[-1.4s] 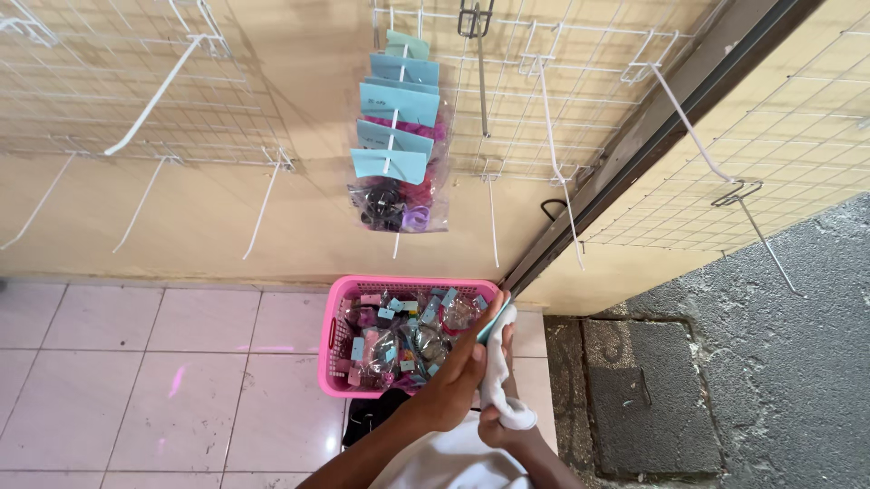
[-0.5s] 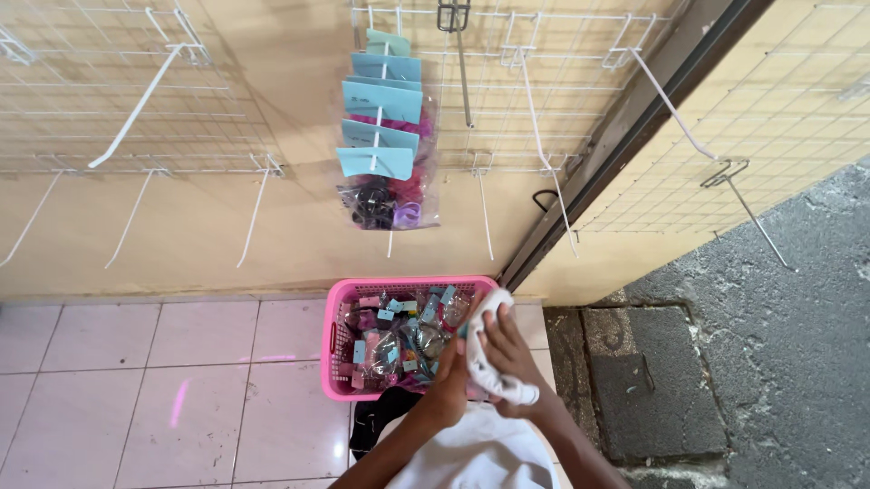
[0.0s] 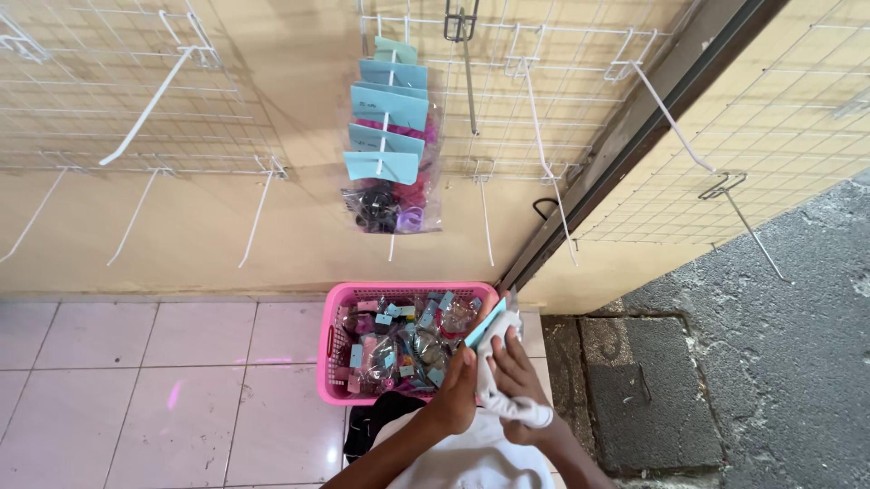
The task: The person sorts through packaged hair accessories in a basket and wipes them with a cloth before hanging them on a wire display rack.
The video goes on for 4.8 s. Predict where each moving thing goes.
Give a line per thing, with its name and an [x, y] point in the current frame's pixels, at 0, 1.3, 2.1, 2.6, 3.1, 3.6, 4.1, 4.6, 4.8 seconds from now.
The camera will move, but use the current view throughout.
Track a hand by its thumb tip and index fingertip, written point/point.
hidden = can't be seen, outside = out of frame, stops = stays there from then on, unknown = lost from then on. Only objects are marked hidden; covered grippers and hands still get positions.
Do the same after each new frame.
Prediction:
white cloth: [498, 369] [542, 344] [456, 377] [505, 347] [468, 341] [378, 324] [381, 321] [426, 327] [408, 333]
clear packet of brown-gold hair clips with blue header: [483, 337] [519, 351] [435, 339] [453, 333] [417, 337] [384, 310] [369, 330] [366, 332] [368, 343]
left hand: [468, 352]/[490, 303] [515, 358]/[521, 309] [405, 328]/[443, 315] [405, 330]/[425, 313] [368, 312]/[407, 301] [380, 341]/[402, 318] [365, 349]/[402, 334] [337, 326]/[370, 305] [350, 346]/[387, 308]
right hand: [502, 386]/[488, 355] [532, 375]/[530, 325] [445, 415]/[444, 355] [464, 361]/[455, 335] [489, 337]/[448, 324] [381, 346]/[375, 307] [364, 359]/[371, 303] [417, 351]/[404, 329] [401, 334]/[392, 315]

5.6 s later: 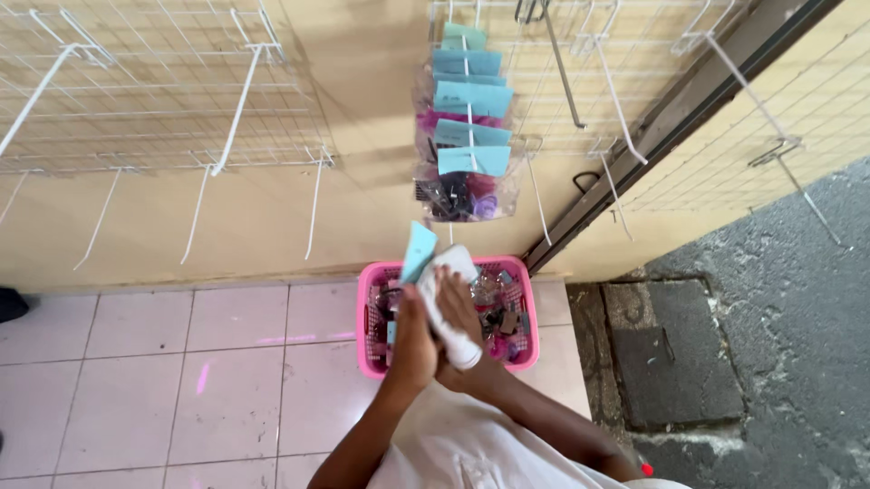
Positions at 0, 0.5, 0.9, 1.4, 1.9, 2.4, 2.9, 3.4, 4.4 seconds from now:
white cloth: [446, 306] [487, 318] [469, 336] [517, 337] [514, 342] [486, 296] [473, 278] [468, 257] [486, 272]
clear packet of brown-gold hair clips with blue header: [421, 272] [412, 295] [450, 300] [486, 330] [469, 327] [455, 292] [444, 276] [437, 245] hidden
left hand: [405, 296]/[437, 278] [402, 303]/[420, 289] [451, 322]/[464, 302] [491, 349]/[494, 303] [442, 324]/[461, 320] [449, 274]/[443, 275] [435, 264]/[430, 268] [428, 236]/[426, 226] [415, 225]/[405, 196]
right hand: [437, 333]/[436, 307] [479, 329]/[468, 296] [451, 373]/[443, 320] [502, 351]/[497, 309] [511, 346]/[509, 320] [478, 282]/[468, 277] [466, 274]/[462, 275] [467, 243]/[466, 244] [489, 260]/[490, 266]

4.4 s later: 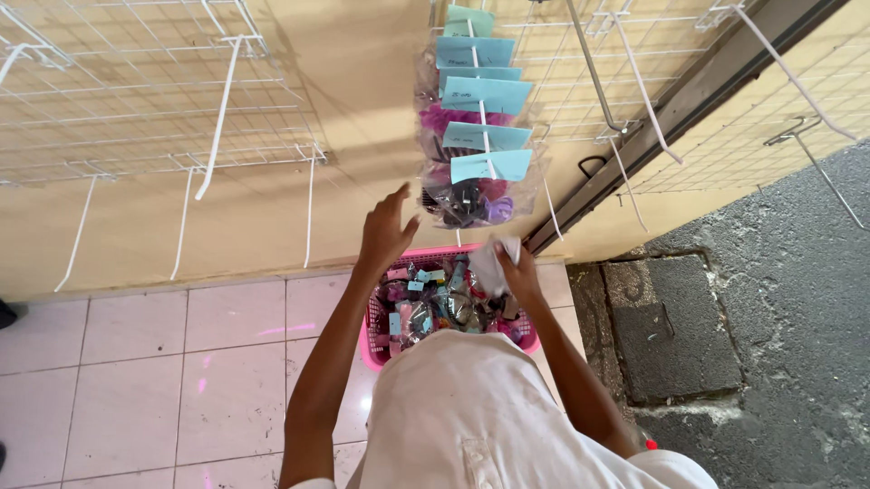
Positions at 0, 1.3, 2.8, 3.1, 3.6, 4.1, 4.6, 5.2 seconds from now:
white cloth: [492, 265] [573, 409] [535, 312] [515, 321] [516, 328] [483, 339] [493, 327] [490, 320]
left hand: [418, 220]/[407, 189] [452, 474]/[438, 478] [438, 352]/[433, 345] [445, 359]/[447, 351] [454, 363]/[449, 366] [479, 343]/[483, 325] [479, 340]/[480, 328] [475, 327]/[475, 321]
right hand: [495, 252]/[497, 258] [575, 396]/[567, 396] [534, 317]/[539, 311] [519, 329]/[522, 321] [506, 349]/[502, 339] [481, 352]/[480, 331] [485, 329]/[492, 326] [491, 331]/[493, 328]

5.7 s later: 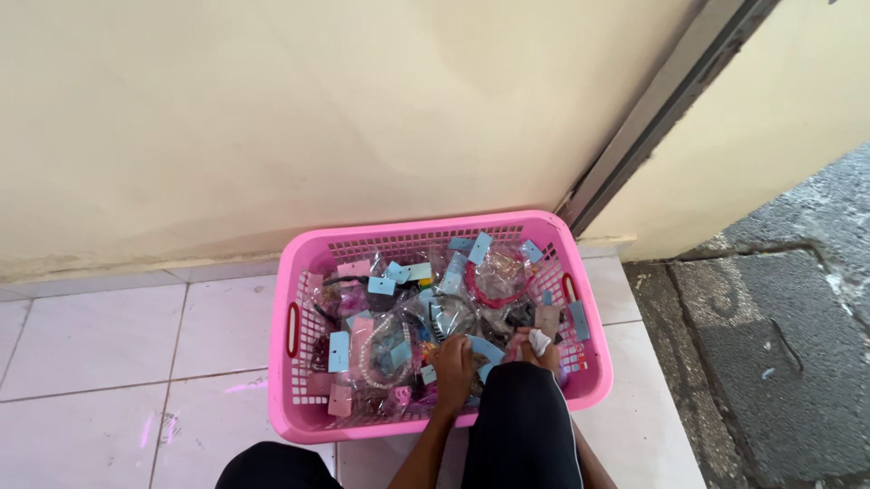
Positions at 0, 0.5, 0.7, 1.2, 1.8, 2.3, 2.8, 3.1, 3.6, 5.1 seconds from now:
white cloth: [538, 341] [553, 375] [549, 424] outside [868, 410] outside outside hidden hidden hidden
clear packet of black hair clips with blue header: [478, 361] [397, 348] [435, 437] outside [758, 158] outside hidden hidden hidden hidden
left hand: [468, 345]/[469, 345] [377, 338]/[381, 340] [384, 400]/[394, 418] outside unknown
right hand: [520, 342]/[519, 334] [537, 371]/[541, 363] [542, 417]/[539, 374] outside [810, 336]/[681, 275] outside/[779, 11] outside unknown

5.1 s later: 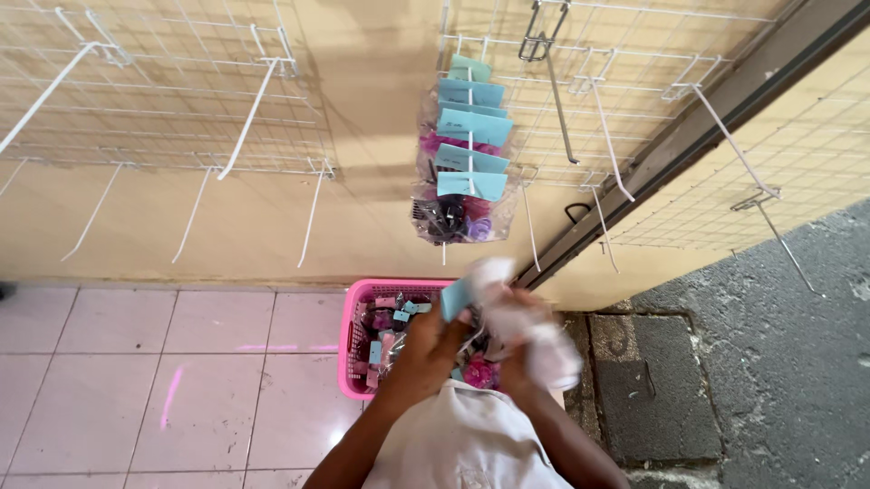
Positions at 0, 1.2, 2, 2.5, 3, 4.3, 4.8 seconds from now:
white cloth: [527, 326] [443, 325] [443, 322] [439, 326] [449, 342] [486, 308] [462, 343]
clear packet of black hair clips with blue header: [465, 319] [484, 375] [486, 353] [470, 294] [459, 296] [431, 324] [447, 317]
left hand: [464, 313]/[473, 303] [435, 313]/[466, 303] [436, 307]/[465, 302] [438, 304]/[466, 301] [434, 299]/[458, 298] [415, 309]/[430, 297] [433, 338]/[454, 325]
right hand: [493, 333]/[492, 299] [473, 344]/[445, 304] [463, 271]/[448, 269] [465, 366]/[440, 345] [441, 403]/[439, 315] [502, 303]/[487, 288] [479, 344]/[479, 309]

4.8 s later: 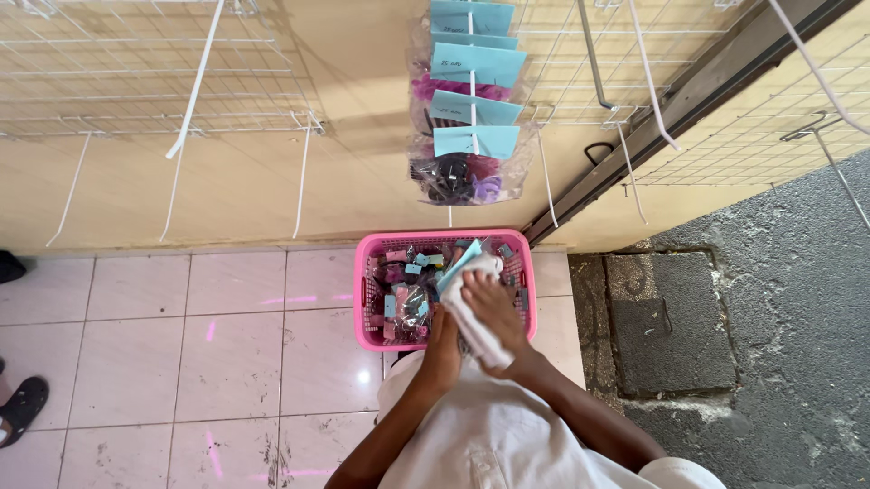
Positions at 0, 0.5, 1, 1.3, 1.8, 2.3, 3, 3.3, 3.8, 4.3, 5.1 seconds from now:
white cloth: [473, 310] [493, 304] [512, 316] [531, 306] [503, 324] [513, 318] [502, 323] [476, 319] [481, 308] [477, 317] [518, 367]
clear packet of black hair clips with blue header: [457, 278] [463, 299] [485, 301] [498, 298] [475, 300] [479, 304] [490, 287] [470, 271] [467, 280] [484, 274] [524, 316]
left hand: [444, 302]/[465, 286] [453, 318]/[472, 284] [478, 339]/[485, 276] [486, 341]/[499, 279] [471, 347]/[482, 280] [465, 347]/[483, 281] [466, 330]/[494, 285] [406, 322]/[470, 274] [416, 333]/[490, 265] [409, 318]/[491, 249] [510, 359]/[529, 287]
right hand: [492, 309]/[490, 272] [496, 311]/[500, 270] [508, 319]/[504, 270] [511, 322]/[505, 276] [498, 334]/[488, 292] [499, 336]/[491, 299] [491, 326]/[492, 287] [467, 330]/[455, 294] [471, 329]/[465, 294] [466, 324]/[464, 292] [524, 349]/[505, 296]

